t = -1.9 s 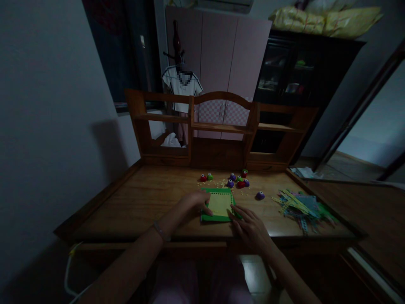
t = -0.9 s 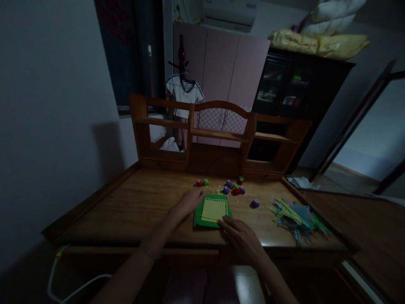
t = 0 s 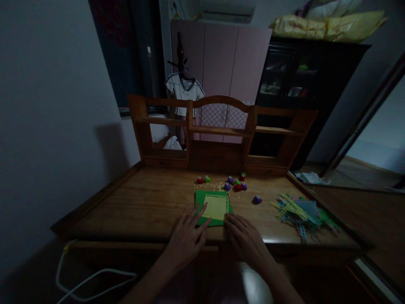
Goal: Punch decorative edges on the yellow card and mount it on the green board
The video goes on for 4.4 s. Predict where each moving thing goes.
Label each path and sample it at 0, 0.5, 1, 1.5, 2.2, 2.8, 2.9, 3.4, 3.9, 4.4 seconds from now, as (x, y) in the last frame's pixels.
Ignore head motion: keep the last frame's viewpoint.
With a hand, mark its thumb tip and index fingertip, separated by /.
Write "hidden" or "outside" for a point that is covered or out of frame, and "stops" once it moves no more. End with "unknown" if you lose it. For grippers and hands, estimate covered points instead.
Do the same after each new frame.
left hand: (203, 231)/(214, 219) (197, 230)/(203, 217) (208, 238)/(215, 221) (194, 235)/(203, 220) (195, 237)/(203, 222) (206, 208)/(208, 205) (204, 208)/(207, 204) (202, 205)/(205, 204) (202, 214)/(206, 204) unknown
right hand: (233, 233)/(223, 222) (234, 236)/(223, 222) (234, 236)/(223, 222) (235, 237)/(224, 222) (235, 237)/(224, 223) (234, 236)/(225, 223) (232, 234)/(225, 223) (223, 216)/(220, 208) (211, 220)/(210, 215) (204, 217)/(204, 215)

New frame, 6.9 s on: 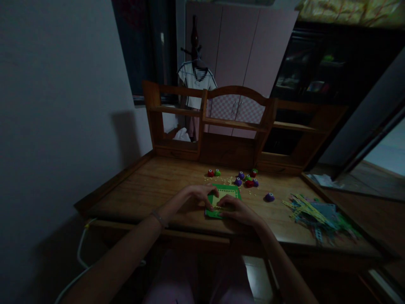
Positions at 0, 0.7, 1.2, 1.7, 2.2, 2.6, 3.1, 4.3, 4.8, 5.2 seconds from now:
narrow punched yellow paper strip: hidden hidden (219, 210) (219, 214) (220, 213) (222, 218) (221, 217) (224, 216) (225, 219) (229, 224)
right hand: (222, 215)/(220, 207) (221, 213)/(220, 211) (223, 213)/(221, 209) (226, 215)/(224, 213) (225, 213)/(224, 213) (230, 218)/(226, 210) (228, 214)/(227, 213) (234, 215)/(232, 214) (236, 217)/(235, 218) (240, 221)/(238, 221)

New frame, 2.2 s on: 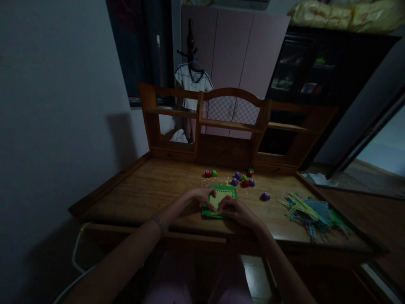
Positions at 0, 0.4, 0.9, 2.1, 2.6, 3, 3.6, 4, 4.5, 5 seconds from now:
narrow punched yellow paper strip: (216, 213) (218, 218) (217, 217) (220, 216) (222, 219) (225, 223) (227, 224) (226, 224) (229, 226) (258, 222)
right hand: (221, 213)/(220, 213) (226, 218)/(223, 210) (224, 214)/(223, 213) (230, 215)/(228, 214) (232, 217)/(231, 217) (236, 221)/(234, 220) (236, 218)/(233, 215) (237, 217)/(235, 218) (239, 218)/(238, 220) (254, 209)/(251, 210)

